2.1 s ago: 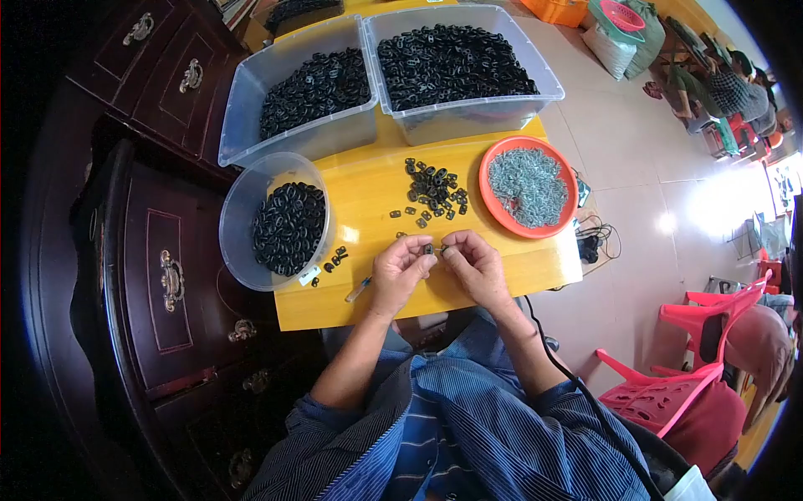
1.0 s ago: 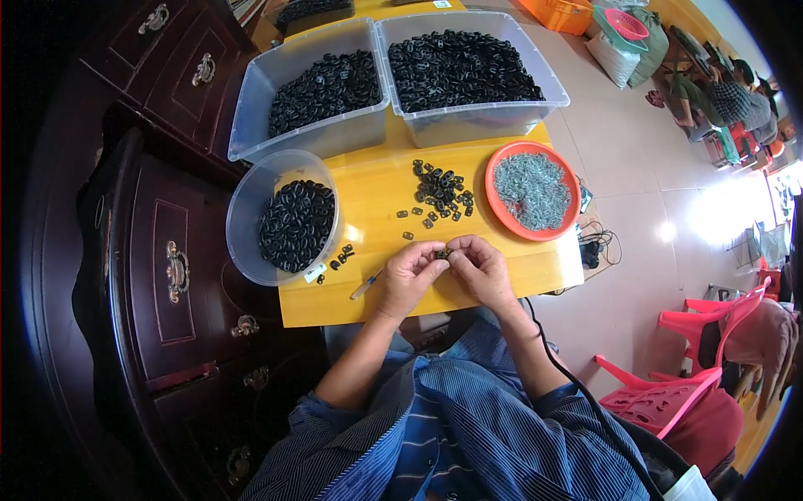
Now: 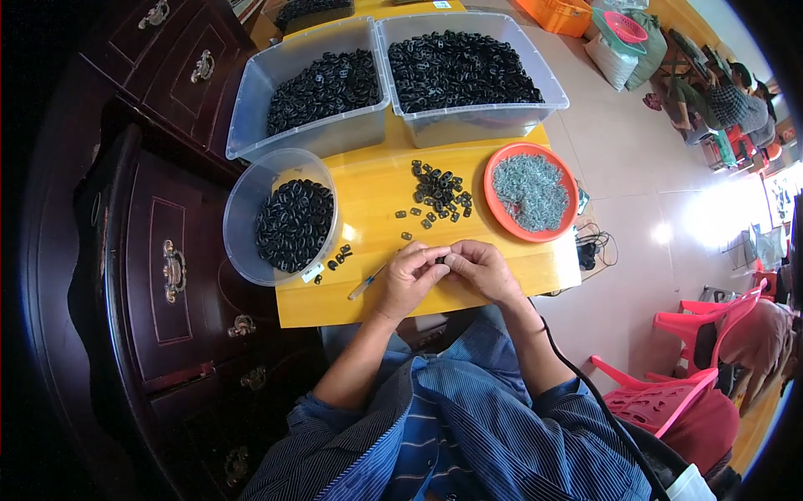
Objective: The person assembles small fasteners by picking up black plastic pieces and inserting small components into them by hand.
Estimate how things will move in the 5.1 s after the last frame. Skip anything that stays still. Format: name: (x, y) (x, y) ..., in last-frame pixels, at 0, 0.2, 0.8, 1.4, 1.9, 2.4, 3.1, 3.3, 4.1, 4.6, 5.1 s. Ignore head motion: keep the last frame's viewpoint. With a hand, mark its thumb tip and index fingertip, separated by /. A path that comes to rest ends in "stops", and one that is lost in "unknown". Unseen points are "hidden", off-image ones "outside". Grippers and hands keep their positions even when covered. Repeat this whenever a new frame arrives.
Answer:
black plastic fastener piece: hidden hidden hidden hidden hidden hidden hidden hidden (418, 210) (435, 235) (438, 233)
left hand: (445, 271)/(448, 251) (450, 273)/(439, 240) (441, 267)/(436, 250) (440, 269)/(437, 253) (443, 267)/(438, 249) (444, 263)/(441, 251) (393, 173)/(391, 140) (418, 210)/(419, 195) (412, 210)/(412, 205) (427, 232)/(430, 228) (405, 227)/(402, 208)
right hand: (448, 258)/(443, 260) (446, 256)/(442, 259) (450, 250)/(444, 259) (445, 251)/(440, 261) (447, 250)/(444, 262) (447, 250)/(444, 261) (445, 250)/(444, 259) (441, 254)/(442, 259) (427, 229)/(433, 219) (436, 240)/(443, 240) (459, 230)/(464, 221)

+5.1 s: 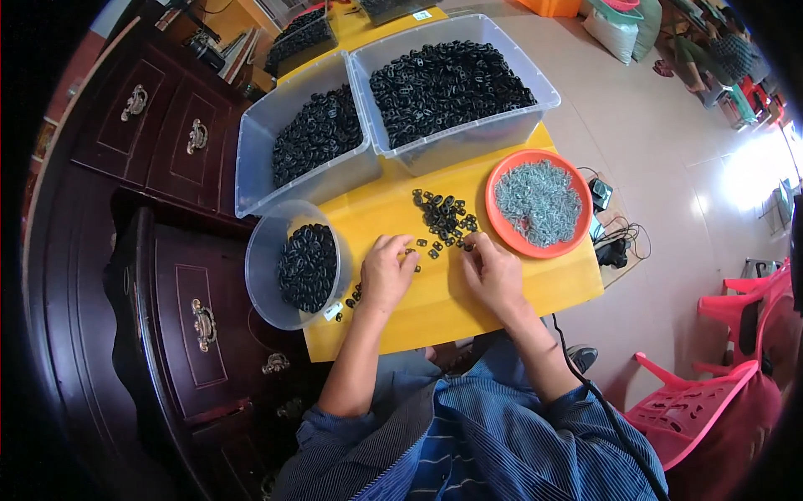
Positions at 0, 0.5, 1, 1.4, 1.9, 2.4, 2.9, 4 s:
left hand: (416, 257)/(410, 240) (414, 255)/(411, 253) (446, 263)/(443, 261) (450, 254)/(448, 251) (499, 247)/(511, 230) (504, 245)/(516, 233) (503, 249)/(504, 238) (494, 247)/(492, 244)
right hand: (467, 255)/(471, 246) (438, 281)/(442, 271) (449, 272)/(454, 262) (447, 274)/(452, 271) (441, 282)/(440, 273) stops

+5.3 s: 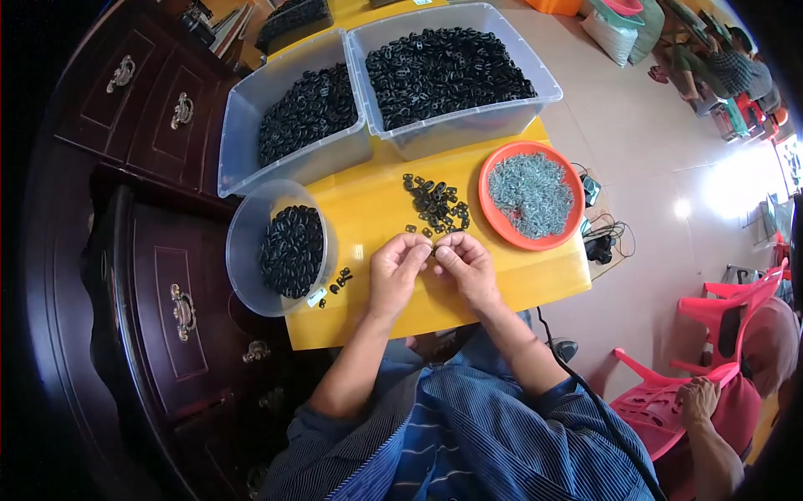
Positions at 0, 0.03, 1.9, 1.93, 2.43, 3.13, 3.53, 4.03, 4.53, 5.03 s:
black plastic fastener piece: (435, 248) (435, 248) (435, 255) (435, 255) (438, 253) (441, 249) (453, 240) (457, 235) (440, 253) (429, 261)
black plastic fastener piece: hidden hidden hidden hidden hidden (425, 243) (441, 264) (460, 289) (413, 257) (416, 262)
left hand: (427, 247)/(429, 244) (427, 247)/(429, 244) (429, 228)/(433, 216) (430, 228)/(434, 216) (432, 226)/(427, 219) (420, 245)/(422, 239) (456, 291)/(458, 281) (458, 298)/(466, 280) (416, 267)/(419, 246) (417, 273)/(421, 250)

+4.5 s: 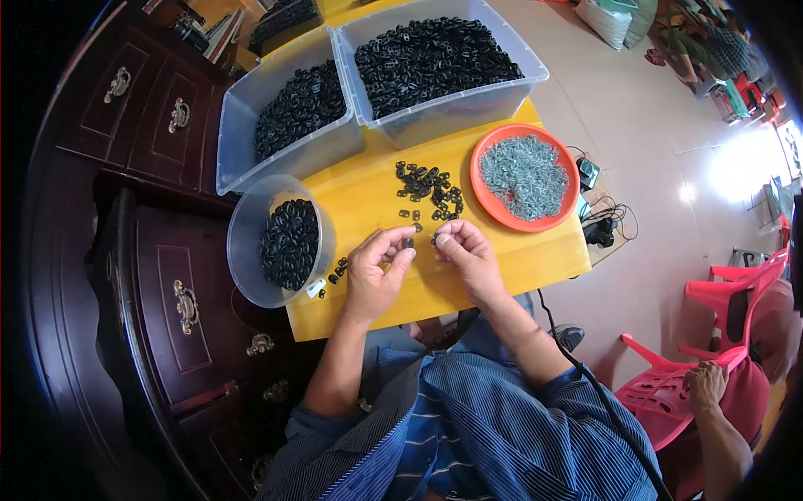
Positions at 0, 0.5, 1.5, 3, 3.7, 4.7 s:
black plastic fastener piece: (435, 238) (425, 247) (423, 252) (428, 245) (424, 246) (422, 253)
black plastic fastener piece: (408, 243) (411, 247) (418, 253) (425, 247) (420, 248) (418, 253)
left hand: (411, 252)/(413, 232) (412, 258)/(415, 236) (418, 262)/(425, 240) (426, 250)/(426, 236) (420, 252)/(421, 238) (419, 262)/(421, 248)
right hand: (441, 236)/(440, 236) (430, 248)/(428, 244) (429, 251)/(426, 246) (437, 240)/(430, 245) (432, 243)/(428, 248) (430, 250)/(425, 255)

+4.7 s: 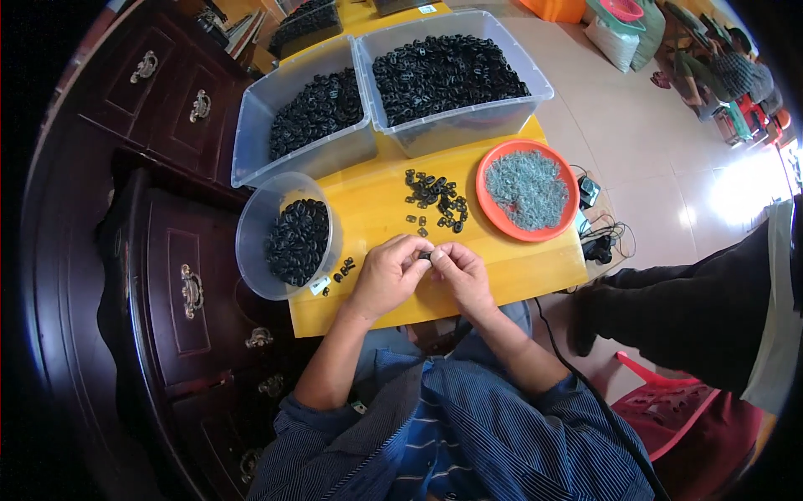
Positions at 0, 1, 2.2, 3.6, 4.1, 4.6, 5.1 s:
black plastic fastener piece: (424, 256) hidden hidden hidden hidden (479, 255) (479, 255)
black plastic fastener piece: hidden hidden (439, 208) hidden hidden hidden (448, 263)
left hand: (425, 263)/(428, 250) (419, 254)/(420, 247) (437, 214)/(437, 209) (430, 234)/(426, 222) (429, 229)/(425, 228) (423, 238)/(423, 233) (439, 261)/(442, 258)
right hand: (436, 253)/(430, 258) (445, 261)/(444, 264) (455, 262)/(451, 267) (467, 251)/(481, 254) (450, 266)/(454, 257) unknown

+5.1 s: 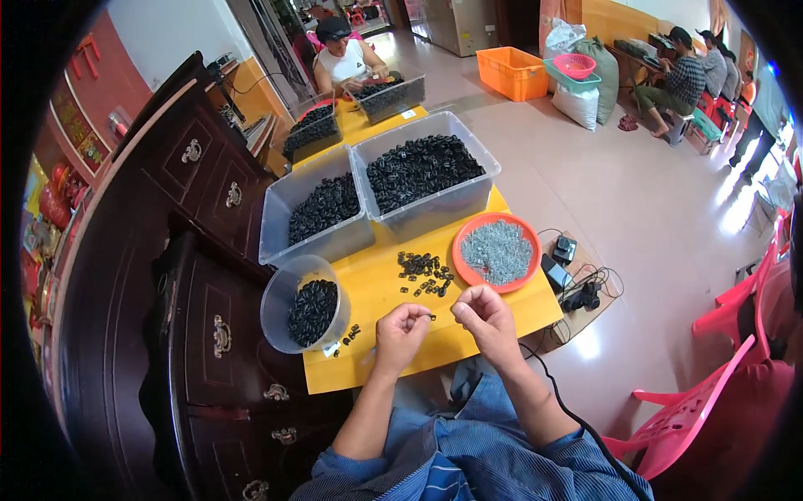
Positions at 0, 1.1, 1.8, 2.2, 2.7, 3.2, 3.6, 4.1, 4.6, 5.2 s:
black plastic fastener piece: (432, 317) (482, 307) (481, 309) (480, 308) (482, 307) (485, 307) (488, 304) (487, 305) (477, 312) hidden
left hand: (425, 317)/(426, 314) (471, 288)/(477, 278) (474, 293)/(476, 286) (476, 293)/(474, 290) (475, 301)/(474, 299) (457, 288)/(459, 284) (460, 311)/(460, 306) (467, 314)/(464, 308) (464, 315)/(460, 311) (460, 329)/(457, 324)
right hand: (454, 309)/(461, 306) (487, 313)/(484, 306) (486, 314)/(484, 309) (484, 311)/(481, 306) (476, 311)/(475, 307) (486, 312)/(484, 309) (490, 306)/(488, 303) (490, 307)/(487, 304) (480, 313)/(478, 313) (468, 322)/(466, 327)

